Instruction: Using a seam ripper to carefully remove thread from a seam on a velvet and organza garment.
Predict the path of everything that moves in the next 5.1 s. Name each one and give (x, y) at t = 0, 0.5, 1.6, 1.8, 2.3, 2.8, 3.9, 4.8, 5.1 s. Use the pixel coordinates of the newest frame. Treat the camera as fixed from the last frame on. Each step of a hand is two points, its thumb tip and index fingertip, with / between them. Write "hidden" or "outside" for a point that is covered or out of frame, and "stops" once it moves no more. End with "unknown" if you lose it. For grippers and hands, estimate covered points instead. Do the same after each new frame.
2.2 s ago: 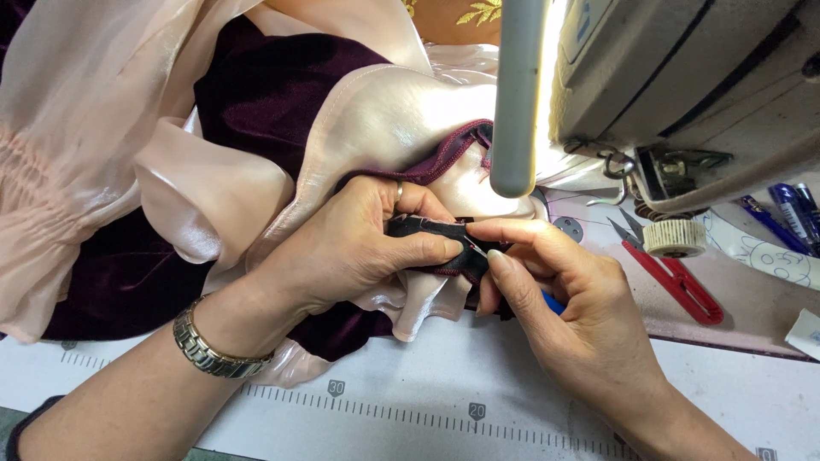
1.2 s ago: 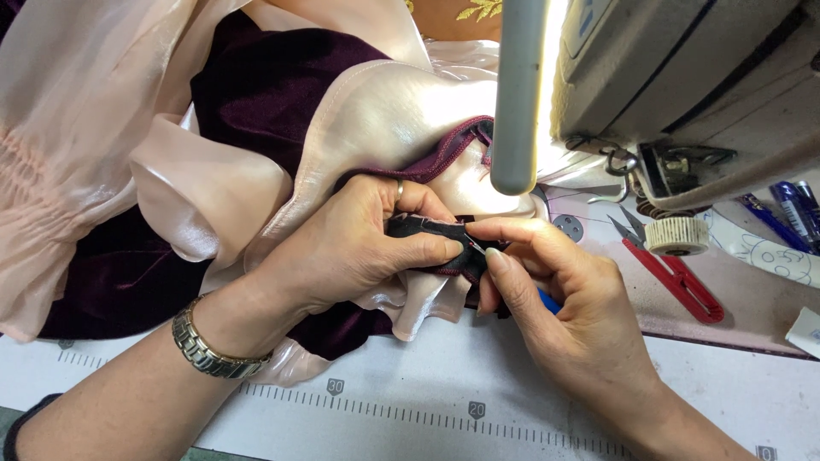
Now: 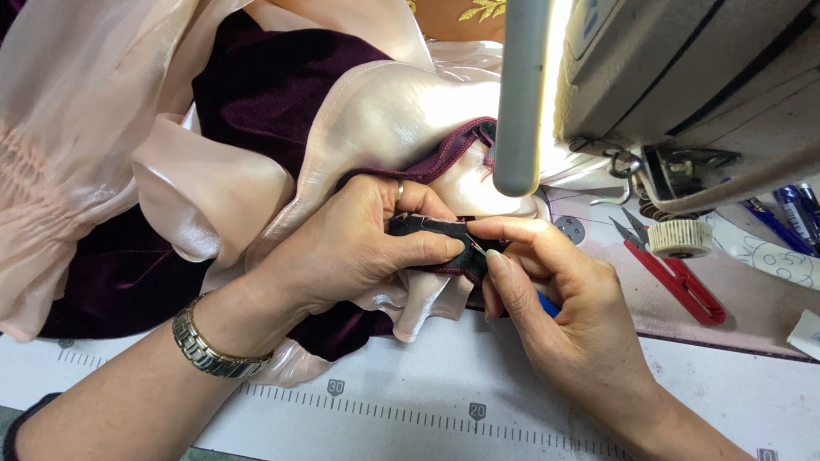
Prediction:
right hand: (490, 261)/(471, 234) (491, 260)/(471, 237) (492, 264)/(470, 237) (491, 263)/(471, 237) (494, 256)/(470, 237) (521, 246)/(495, 230) (487, 265)/(471, 241) stops

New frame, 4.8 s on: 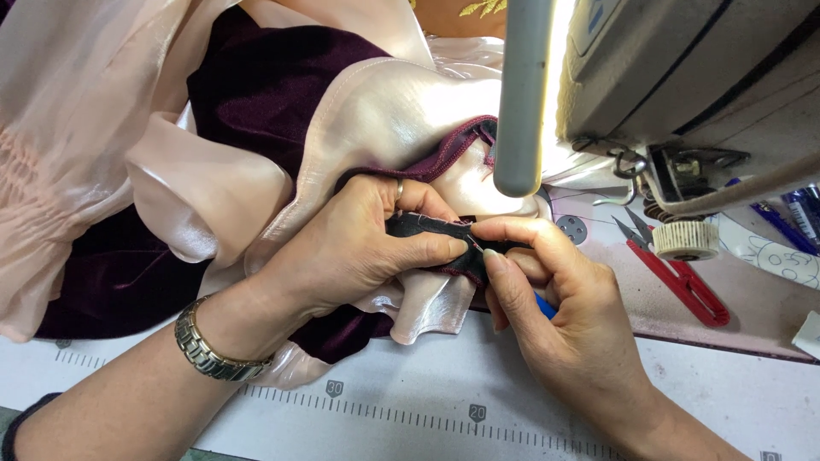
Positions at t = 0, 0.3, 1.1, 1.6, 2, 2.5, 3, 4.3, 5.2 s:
left hand: (464, 245)/(456, 248) (464, 245)/(457, 244) (465, 245)/(457, 244) (467, 243)/(459, 247) (463, 243)/(456, 245) (461, 230)/(454, 246) (459, 229)/(458, 244) (461, 247)/(454, 245) (466, 235)/(465, 239)

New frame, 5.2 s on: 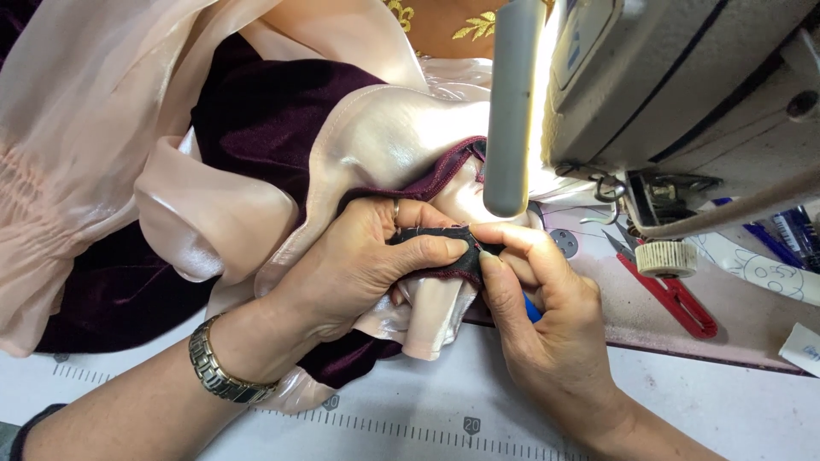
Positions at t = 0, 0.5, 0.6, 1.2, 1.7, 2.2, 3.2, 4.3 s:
blue seam ripper: (530, 307) (534, 309) (534, 310) (534, 307) (532, 307) (532, 306) hidden (514, 268)
left hand: (463, 245)/(463, 249) (465, 244)/(465, 247) (465, 245)/(465, 248) (466, 245)/(463, 247) (466, 244)/(465, 249) (468, 246)/(474, 247) (479, 263)/(480, 263) (456, 268)/(457, 271)
right hand: (487, 262)/(472, 238) (491, 258)/(471, 237) (493, 260)/(473, 238) (487, 263)/(472, 238) (486, 262)/(472, 240) (491, 258)/(476, 237) (496, 243)/(485, 261) (476, 261)/(493, 278)

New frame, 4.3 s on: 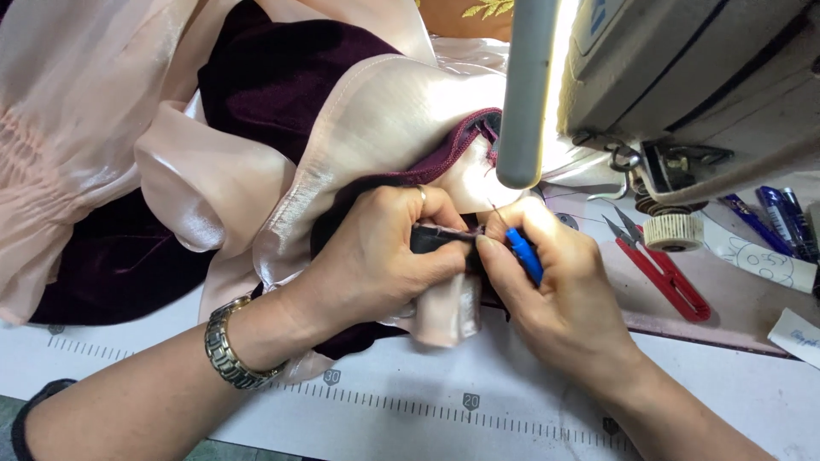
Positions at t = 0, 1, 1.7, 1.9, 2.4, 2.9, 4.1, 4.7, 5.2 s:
blue seam ripper: (520, 250) (531, 258) (533, 250) (535, 250) (536, 252) (537, 254) (528, 254) (533, 256) (536, 252)
left hand: (462, 249)/(462, 252) (468, 271)/(458, 241) (450, 233)/(447, 235) (436, 224)/(437, 236) (445, 229)/(441, 235) (452, 232)/(446, 205) (446, 240)/(473, 233) (454, 233)/(476, 232) (458, 243)/(457, 228)
right hand: (483, 242)/(498, 260) (474, 261)/(472, 253) (484, 248)/(489, 228) (483, 248)/(488, 220) (484, 246)/(484, 226) (488, 245)/(490, 227) (482, 242)/(492, 234) (484, 243)/(493, 227) (478, 251)/(484, 228)

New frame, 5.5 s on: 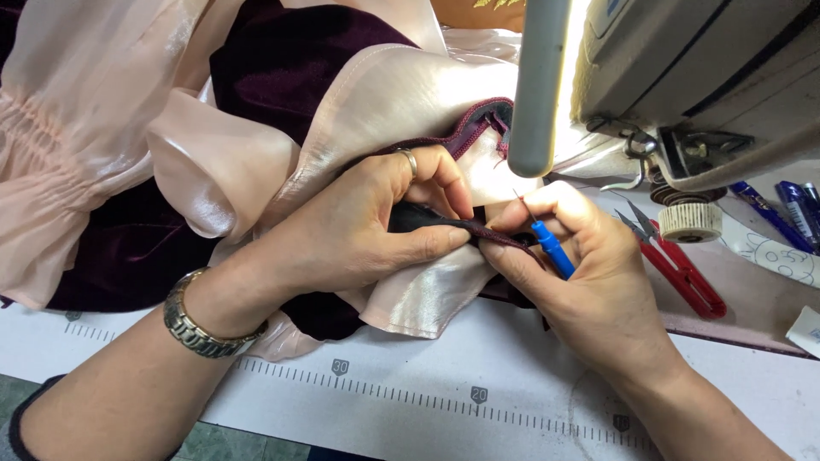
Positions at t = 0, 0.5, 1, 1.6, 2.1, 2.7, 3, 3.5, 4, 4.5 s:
left hand: (466, 235)/(464, 221) (441, 217)/(478, 237) (465, 236)/(485, 235) (463, 252)/(487, 229) (465, 248)/(488, 227) (467, 256)/(488, 225) (465, 241)/(487, 227) (469, 251)/(490, 224) (467, 244)/(483, 223) (466, 251)/(482, 224)

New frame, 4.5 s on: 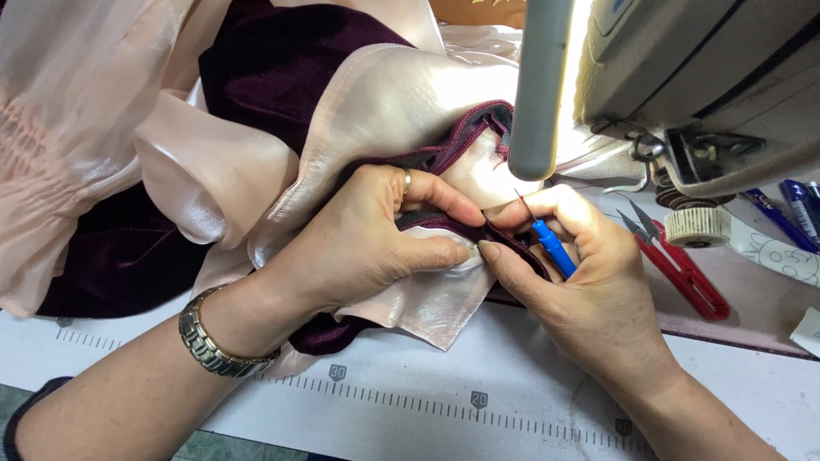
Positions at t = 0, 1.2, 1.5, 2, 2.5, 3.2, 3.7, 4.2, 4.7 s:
blue seam ripper: (550, 243) (568, 265) (583, 260) (553, 254) (567, 293) (565, 287) (562, 282) (551, 261) (591, 295)
left hand: (465, 252)/(482, 224) (465, 248)/(475, 216) (467, 256)/(465, 248) (462, 243)/(463, 240) (477, 233)/(468, 220) (482, 238)/(469, 231) (488, 225)/(474, 228) (485, 241)/(498, 203) (432, 200)/(457, 232)
right hand: (485, 250)/(500, 227) (501, 250)/(509, 254) (526, 236)/(530, 256) (497, 251)/(494, 235) (516, 257)/(497, 251) (515, 248)/(506, 241) (511, 248)/(504, 240) (507, 247)/(506, 234) (533, 245)/(514, 234)

